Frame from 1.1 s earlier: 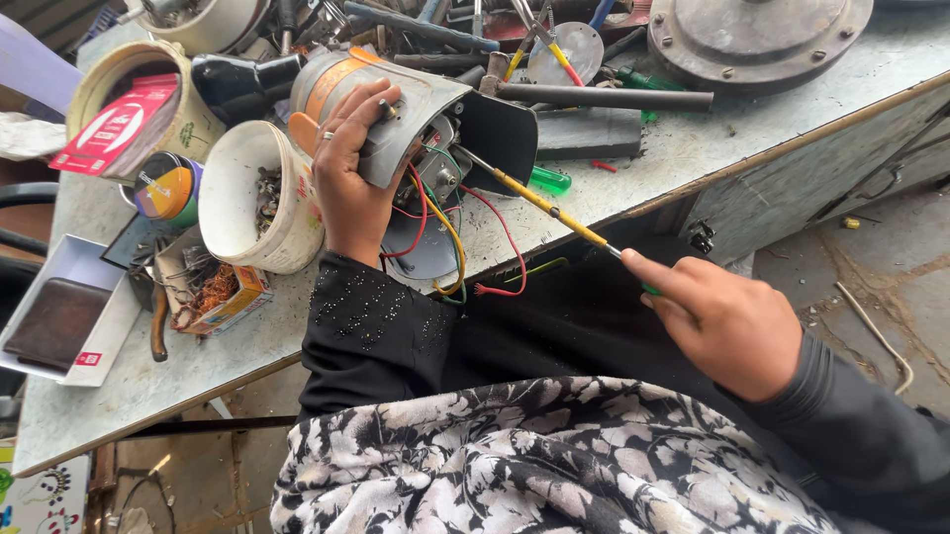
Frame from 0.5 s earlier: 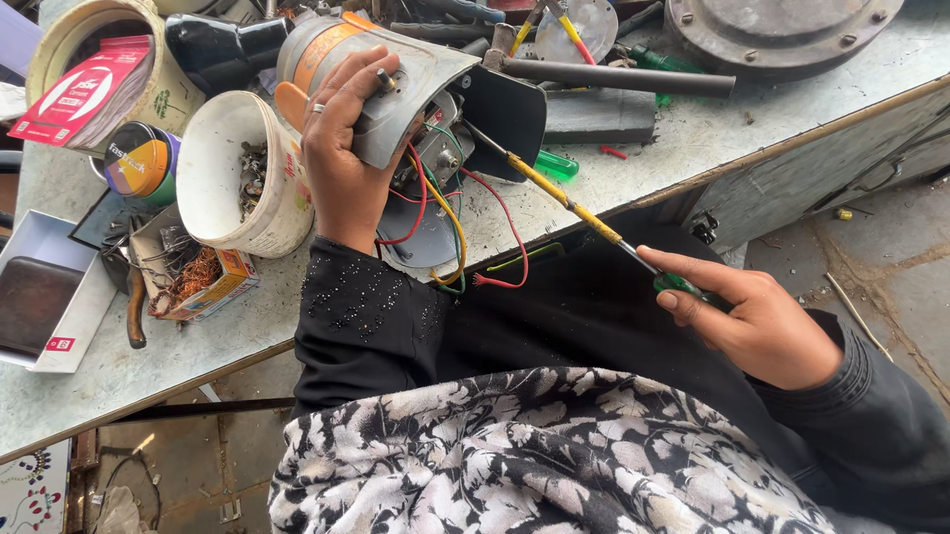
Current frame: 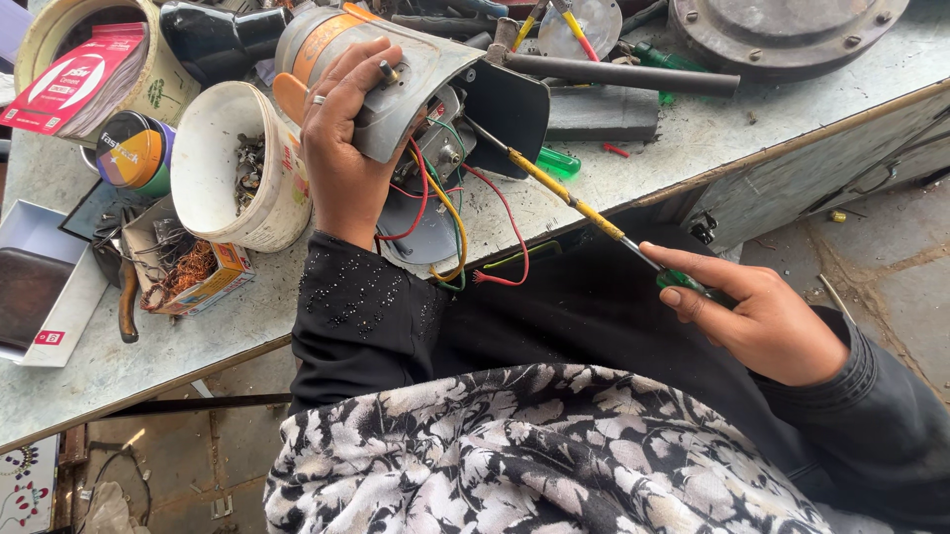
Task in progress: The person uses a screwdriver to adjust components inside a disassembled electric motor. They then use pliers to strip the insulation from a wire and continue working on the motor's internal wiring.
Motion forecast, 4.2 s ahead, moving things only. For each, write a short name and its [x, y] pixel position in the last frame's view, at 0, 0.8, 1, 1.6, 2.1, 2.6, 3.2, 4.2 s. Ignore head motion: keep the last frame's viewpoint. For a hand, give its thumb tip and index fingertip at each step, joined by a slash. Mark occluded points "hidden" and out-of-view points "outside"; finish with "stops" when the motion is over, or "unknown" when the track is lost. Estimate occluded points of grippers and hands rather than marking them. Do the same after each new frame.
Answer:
long screwdriver with green handle and yellow shaft: [609, 227] [611, 226] [611, 226] [630, 210] [635, 208] [638, 192] [637, 199] [633, 202]
left hand: [432, 110]/[396, 56] [432, 107]/[396, 57] [433, 108]/[397, 58] [437, 110]/[408, 46] [427, 104]/[409, 52] [439, 108]/[400, 32] [626, 206]/[663, 170] [613, 196]/[636, 176]
right hand: [669, 302]/[646, 246] [672, 298]/[650, 244] [672, 299]/[652, 245] [723, 272]/[669, 225] [721, 304]/[691, 224] [724, 276]/[709, 214] [713, 284]/[728, 208] [753, 302]/[747, 261]

